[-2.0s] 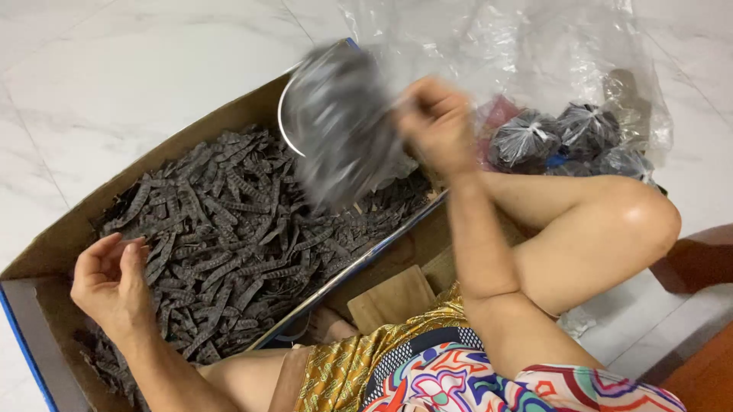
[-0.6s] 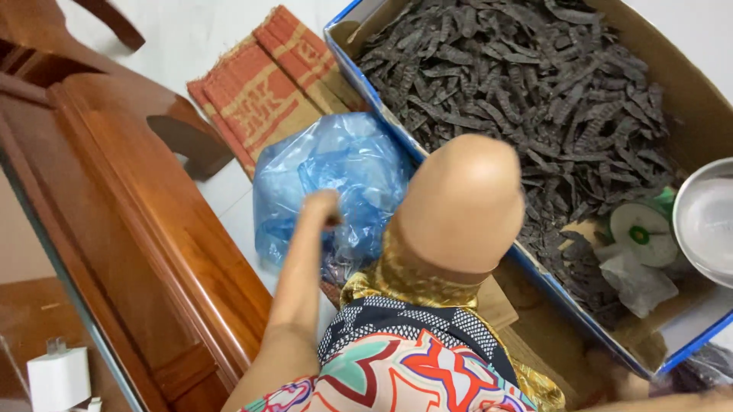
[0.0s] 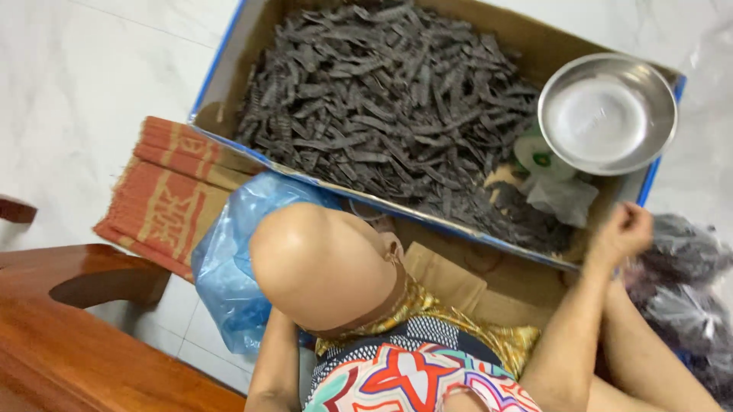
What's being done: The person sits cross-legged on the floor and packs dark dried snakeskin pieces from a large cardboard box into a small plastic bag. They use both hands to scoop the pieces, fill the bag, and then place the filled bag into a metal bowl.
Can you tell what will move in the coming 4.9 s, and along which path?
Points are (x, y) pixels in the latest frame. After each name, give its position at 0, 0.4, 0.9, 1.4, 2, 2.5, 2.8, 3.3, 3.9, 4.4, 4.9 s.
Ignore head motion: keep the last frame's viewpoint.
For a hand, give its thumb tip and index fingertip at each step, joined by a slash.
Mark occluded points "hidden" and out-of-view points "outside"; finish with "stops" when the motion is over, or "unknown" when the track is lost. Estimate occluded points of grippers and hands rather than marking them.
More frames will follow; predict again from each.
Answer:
small clear plastic bag: hidden hidden hidden hidden (182, 243) (475, 138) (496, 119) (391, 76) (457, 46) (413, 158) (403, 167)
crumpled clear plastic bag: hidden hidden hidden hidden hidden (631, 57) (575, 55) (502, 231) (499, 154) stops
left hand: (318, 276)/(317, 279) (314, 269)/(311, 269) (312, 275)/(308, 270) (310, 321)/(319, 301) (166, 194)/(173, 191) outside (508, 37)/(497, 46) (424, 16)/(423, 22) (424, 69)/(422, 67) (381, 149)/(384, 148) (362, 148)/(367, 144)
right hand: (620, 205)/(622, 204) (467, 257)/(478, 232) (480, 252)/(479, 252) (481, 260)/(480, 261) (480, 273)/(485, 259) (575, 208)/(577, 180) (588, 78)/(637, 21) (494, 201)/(490, 193) (446, 96)/(452, 81) (425, 190)/(437, 166) (425, 98)/(432, 88)

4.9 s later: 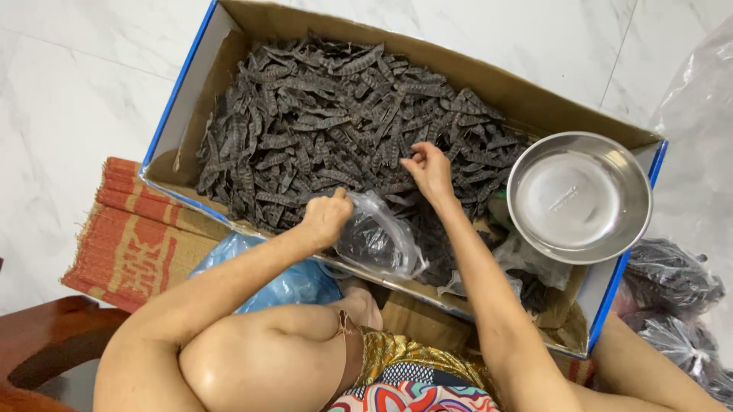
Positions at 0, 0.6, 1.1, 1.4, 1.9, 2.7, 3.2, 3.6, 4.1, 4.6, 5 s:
small clear plastic bag: (378, 237) (387, 235) (385, 230) (387, 230) (382, 218) (375, 219) (373, 222) (376, 226) (380, 225) (382, 226) (367, 222)
handful of dark dried pieces: hidden hidden hidden (405, 142) (395, 206) hidden hidden hidden hidden hidden hidden
handful of dark dried pieces: hidden hidden hidden hidden hidden hidden hidden (444, 141) (421, 141) (414, 165) (367, 221)
left hand: (335, 217)/(340, 212) (349, 237)/(353, 215) (351, 236)/(355, 210) (354, 233)/(358, 200) (356, 227)/(357, 181) (341, 238)/(346, 190) (341, 240)/(348, 195) (342, 243)/(349, 199) (348, 241)/(354, 193) (349, 237)/(350, 184) (345, 237)/(345, 183)
right hand: (401, 165)/(409, 154) (416, 151)/(435, 145) (403, 131)/(392, 117) (412, 137)/(403, 127) (378, 223)/(380, 216) (446, 189)/(442, 182) (394, 164)/(415, 160) (434, 148)/(444, 141) (417, 136)/(431, 137) (403, 181)/(406, 175) (384, 229)/(379, 209)

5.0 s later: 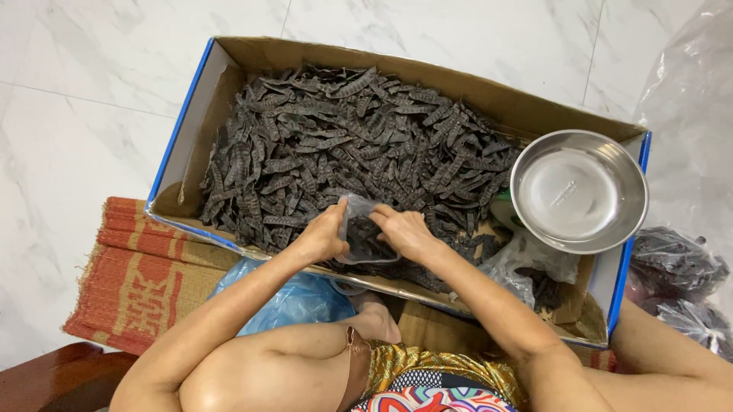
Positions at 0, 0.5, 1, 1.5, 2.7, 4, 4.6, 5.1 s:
left hand: (346, 249)/(342, 197) (339, 242)/(332, 189) (331, 242)/(324, 191) (340, 241)/(333, 191) (341, 248)/(341, 194) stops
right hand: (384, 237)/(377, 219) (390, 234)/(390, 229) (418, 169)/(429, 162) (394, 139)/(378, 112) (371, 223)/(372, 209) (432, 161)/(419, 141) (420, 162)/(437, 157) (440, 181)/(439, 168)

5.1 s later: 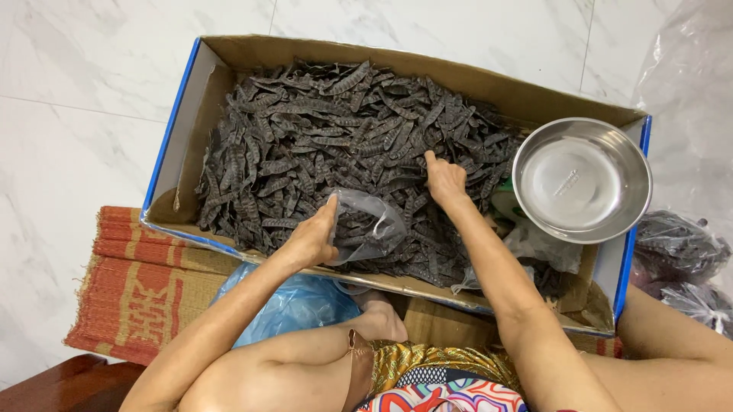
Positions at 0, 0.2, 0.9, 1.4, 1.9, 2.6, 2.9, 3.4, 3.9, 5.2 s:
small clear plastic bag: (366, 228) (367, 227) (373, 222) (370, 219) (354, 216) (349, 214) (373, 217) (370, 219) (369, 220) (353, 219)
handful of dark dried pieces: hidden hidden (409, 155) (388, 168) (361, 218) hidden hidden hidden hidden hidden
handful of dark dried pieces: hidden hidden hidden hidden hidden hidden hidden hidden (389, 156) (349, 209)
left hand: (337, 254)/(332, 193) (336, 254)/(331, 192) (348, 248)/(339, 192) (351, 240)/(337, 183) (336, 231)/(321, 179) (312, 225)/(315, 180) (329, 238)/(328, 185) stops
right hand: (436, 174)/(434, 161) (439, 174)/(441, 161) (412, 154)/(411, 146) (382, 179)/(386, 175) (376, 218)/(377, 208) (348, 218)/(346, 194) (406, 152)/(395, 140) (412, 150)/(395, 132) (402, 145)/(400, 141) (352, 220)/(352, 208)

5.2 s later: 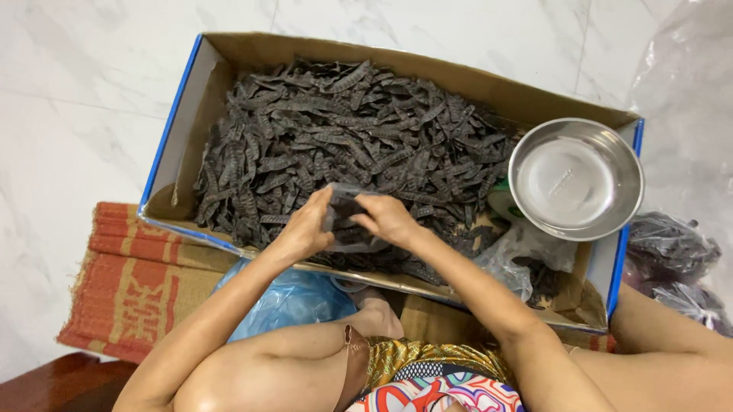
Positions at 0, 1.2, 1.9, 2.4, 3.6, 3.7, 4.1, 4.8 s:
small clear plastic bag: (353, 219) (354, 222) (366, 222) (367, 221) (353, 219) (360, 221) (369, 222) (367, 218)
left hand: (331, 237)/(328, 185) (313, 235)/(309, 183) (325, 240)/(321, 189) stops
right hand: (352, 220)/(352, 207) (393, 265)/(404, 255) (392, 151)/(395, 142) (397, 149)/(402, 139) (364, 236)/(369, 222) (371, 245)/(374, 223) (379, 159)/(380, 141) (357, 158)/(364, 132)

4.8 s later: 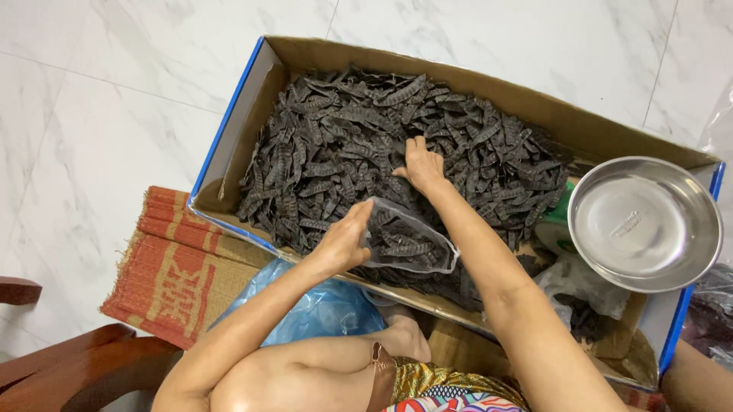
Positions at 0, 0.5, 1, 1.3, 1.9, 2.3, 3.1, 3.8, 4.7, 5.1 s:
handful of dark dried pieces: (403, 154) (456, 173) hidden hidden hidden hidden hidden hidden hidden hidden
right hand: (399, 171)/(409, 146) (436, 179)/(440, 176) (423, 195)/(416, 177) (438, 193)/(434, 181) (437, 164)/(431, 154) (404, 141)/(415, 138) (422, 175)/(426, 169) (429, 186)/(428, 174) (428, 188)/(432, 181) (421, 188)/(429, 176)

